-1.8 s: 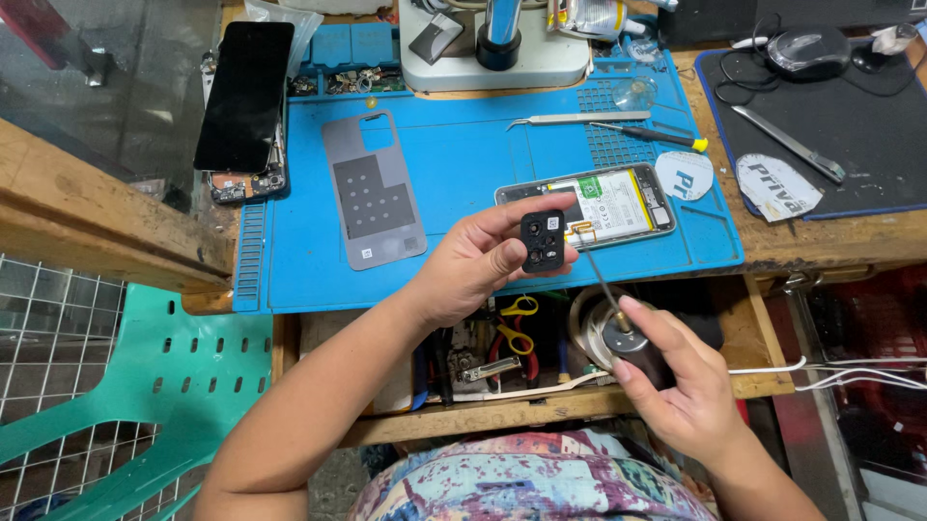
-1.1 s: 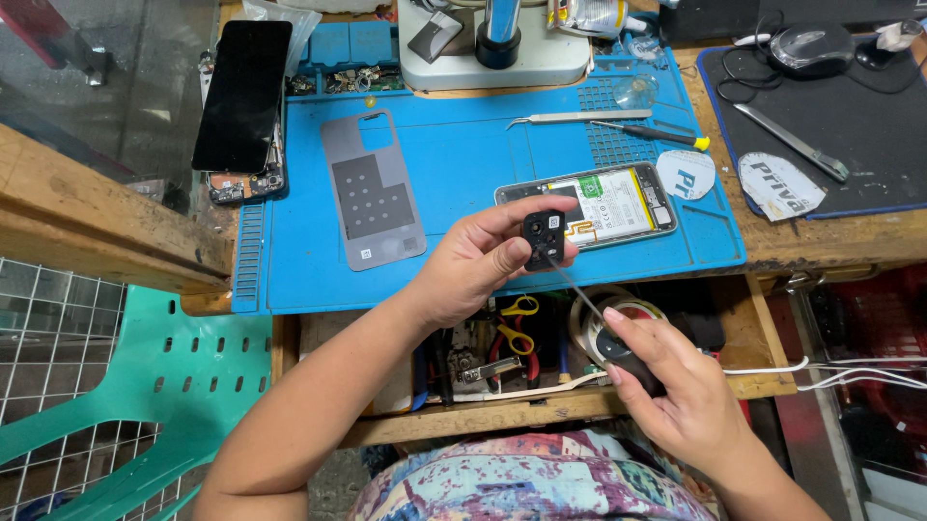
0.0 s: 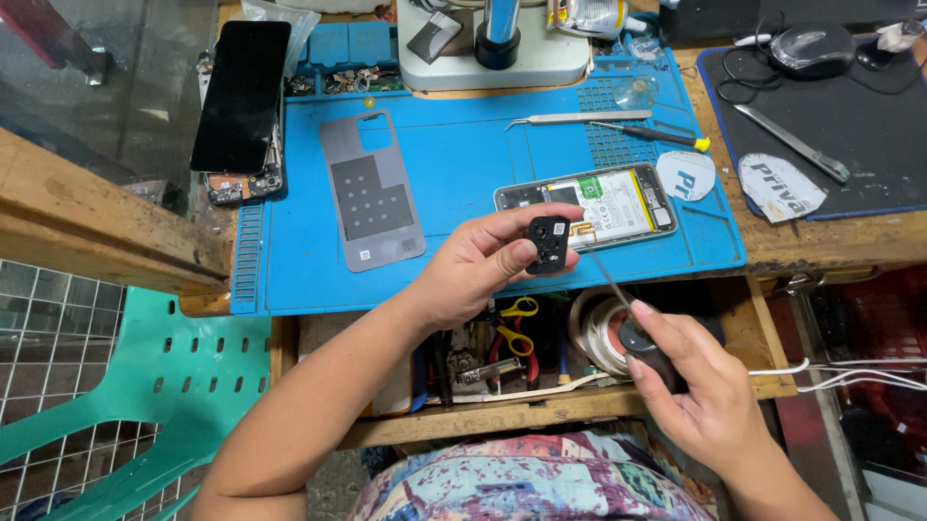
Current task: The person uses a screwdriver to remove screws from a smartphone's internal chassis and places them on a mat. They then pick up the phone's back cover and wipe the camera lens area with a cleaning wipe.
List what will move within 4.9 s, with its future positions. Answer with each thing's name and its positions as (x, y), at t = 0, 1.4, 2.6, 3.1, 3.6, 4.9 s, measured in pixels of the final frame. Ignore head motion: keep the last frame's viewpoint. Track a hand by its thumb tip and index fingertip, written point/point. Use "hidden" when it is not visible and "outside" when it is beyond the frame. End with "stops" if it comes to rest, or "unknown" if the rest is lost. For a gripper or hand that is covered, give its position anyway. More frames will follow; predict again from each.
black camera lens cover: (547, 245) (356, 178) stops
black electric rotary tool with long metal rod: (649, 352) (599, 397) (700, 357) (700, 331) (703, 336) (792, 365)
left hand: (529, 248)/(573, 215) (642, 302)/(631, 329) (677, 346)/(689, 356) (679, 339)/(669, 358) (679, 329)/(688, 318) outside
right hand: (633, 364)/(641, 307) (697, 295)/(687, 267) (740, 299)/(716, 295) (879, 273)/(853, 269) (818, 304)/(919, 275) (708, 348)/(778, 305)

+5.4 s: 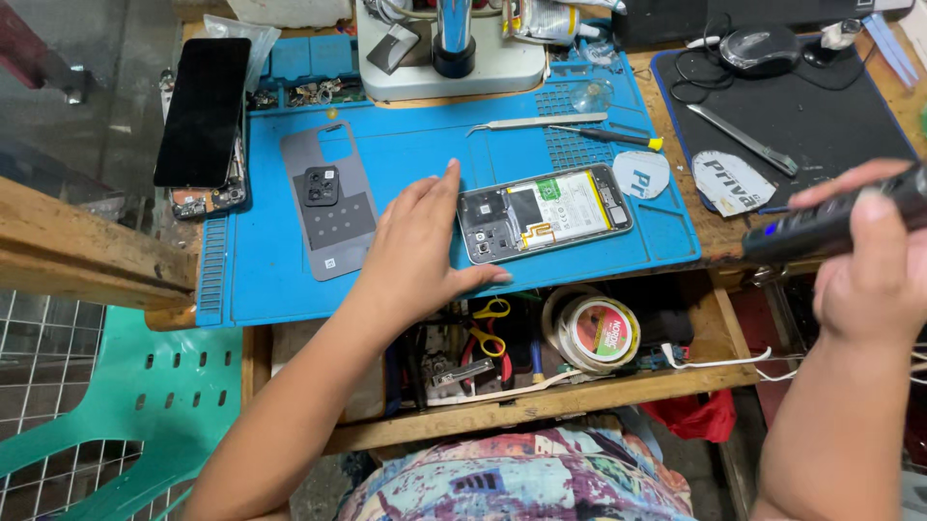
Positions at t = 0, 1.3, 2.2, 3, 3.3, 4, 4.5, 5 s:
black electric rotary tool with long metal rod: (847, 221) (707, 97) stops
black screwdriver with yellow cap: (614, 137) (614, 137) (617, 123) (515, 157) (529, 164) (454, 148) (451, 148) (435, 169)
opened smartphone with exposed battery: (545, 213) (536, 217) (535, 226) (530, 228) (525, 233) (521, 230) stops
left hand: (502, 280)/(452, 166) (492, 277)/(459, 159) (487, 283)/(463, 175) (488, 282)/(453, 165) (483, 317)/(437, 162) (482, 275)/(446, 148) (483, 287)/(441, 152) (484, 286)/(438, 151)
right hand: (861, 211)/(871, 196) (770, 144)/(784, 136) (672, 137)/(668, 119) (561, 164)/(527, 148) (552, 169)/(540, 155) (459, 173)/(461, 98) (454, 172)/(464, 109) (435, 160)/(438, 128)

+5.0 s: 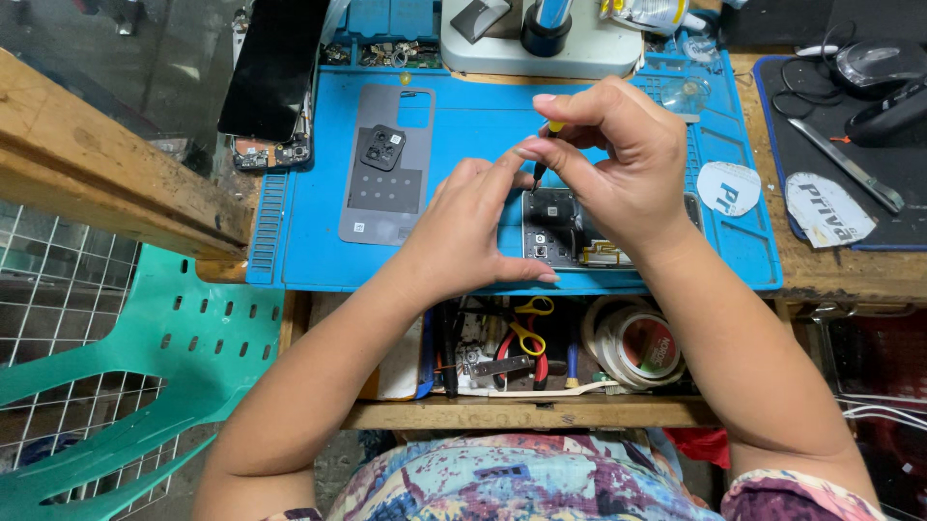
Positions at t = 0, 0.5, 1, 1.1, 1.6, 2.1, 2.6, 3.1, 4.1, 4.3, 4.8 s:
black screwdriver with yellow cap: (546, 155) (541, 159) (546, 153) (547, 158) (553, 146) (552, 154) (549, 158) (550, 143) (566, 142) (572, 147) (612, 151)
left hand: (552, 284)/(532, 134) (550, 283)/(531, 140) (551, 285)/(532, 140) (552, 286)/(535, 140) (552, 282)/(532, 142) (549, 283)/(534, 139) (548, 282)/(532, 141) (549, 258)/(527, 172) (520, 210)/(526, 174) (529, 210)/(524, 187) (456, 165)/(468, 144)
right hand: (531, 143)/(545, 108) (526, 159)/(529, 117) (528, 159)/(536, 111) (532, 138)/(536, 101) (561, 132)/(550, 90) (545, 145)/(549, 98) (558, 154)/(551, 114) (543, 158)/(550, 93) (557, 152)/(583, 91) (561, 161)/(598, 97) (599, 155)/(636, 104)

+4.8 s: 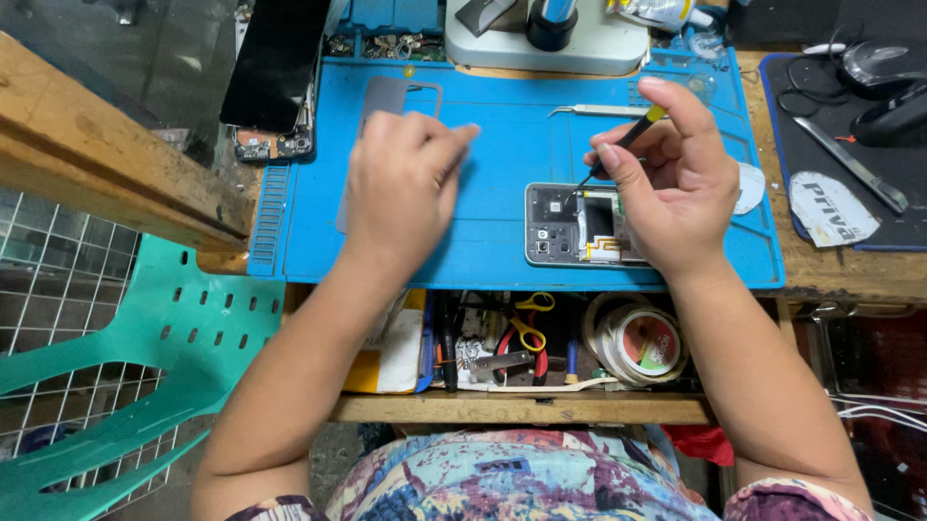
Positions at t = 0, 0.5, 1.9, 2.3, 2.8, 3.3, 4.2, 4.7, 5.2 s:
black camera lens cover: hidden hidden (419, 129) (425, 102) stops
grey phone back cover: (387, 104) (413, 151) (422, 140) (413, 110) (442, 109) (409, 104) stops
left hand: (461, 158)/(473, 136) (410, 156)/(418, 135) (410, 193)/(403, 86) (395, 149)/(414, 38) (451, 149)/(439, 47) (547, 232)/(537, 118) (553, 277)/(548, 127) stops
right hand: (605, 150)/(645, 98) (605, 147)/(644, 94) (601, 148)/(642, 90) (605, 146)/(646, 90) (607, 145)/(645, 90) (606, 146)/(643, 89) (585, 151)/(613, 86) (604, 128)/(608, 100) (606, 145)/(614, 95)

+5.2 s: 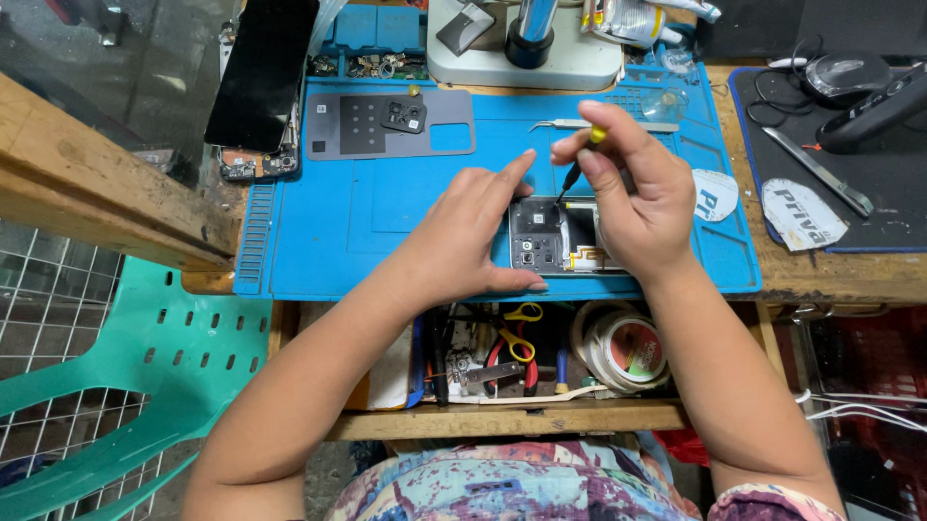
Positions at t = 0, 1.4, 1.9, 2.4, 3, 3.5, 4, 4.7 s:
black screwdriver with yellow cap: (579, 164) (574, 168) (584, 171) (603, 155) (676, 125) (631, 154) (607, 172) (597, 185)
left hand: (539, 292)/(529, 151) (539, 286)/(546, 210) (540, 286)/(544, 211) (544, 265)/(536, 194) (546, 199)/(548, 194) (553, 200)/(551, 198) (547, 182)/(548, 176) (409, 111)/(408, 113)
right hand: (581, 162)/(586, 115) (576, 180)/(582, 132) (572, 178)/(580, 131) (590, 167)/(630, 109) (655, 120)/(741, 73) (615, 160)/(665, 101) (586, 180)/(624, 125) (570, 192)/(610, 138)

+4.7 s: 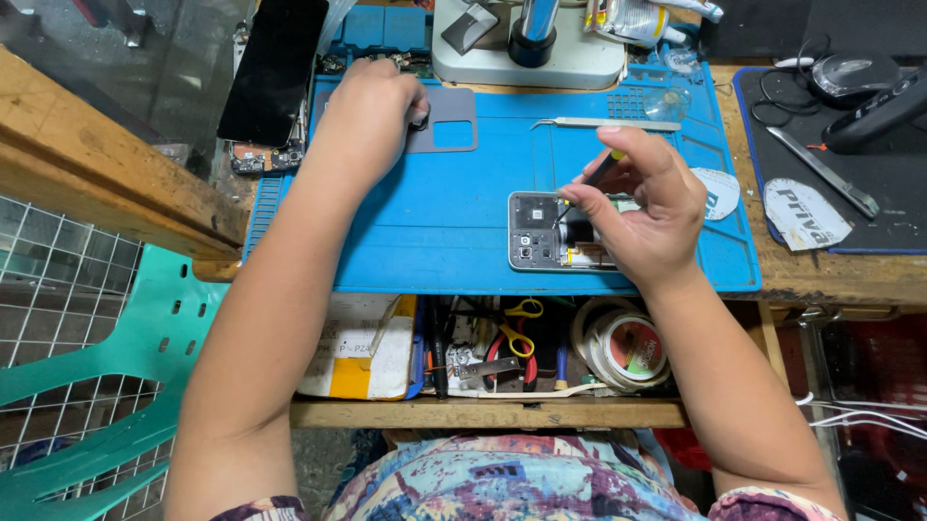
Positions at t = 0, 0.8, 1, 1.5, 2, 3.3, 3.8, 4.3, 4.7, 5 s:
black screwdriver with yellow cap: (592, 179) (579, 194) (574, 195) (584, 191) (577, 190) (585, 189) (583, 193) (656, 167) (589, 172) (569, 171)
left hand: (414, 107)/(413, 110) (505, 94)/(480, 87) (479, 8)/(431, 20) (568, 172)/(587, 132) (558, 208)/(592, 122) (553, 222)/(554, 211) (555, 218)/(549, 206) (557, 214)/(555, 209) (508, 111)/(502, 108) (431, 39)/(425, 41)
right hand: (567, 187)/(604, 133) (579, 188)/(581, 159) (569, 193)/(573, 164) (594, 179)/(593, 150) (577, 181)/(579, 152) (579, 194)/(585, 160) (581, 196)/(593, 157) (637, 169)/(705, 123) (572, 187)/(611, 139) (553, 183)/(586, 140)

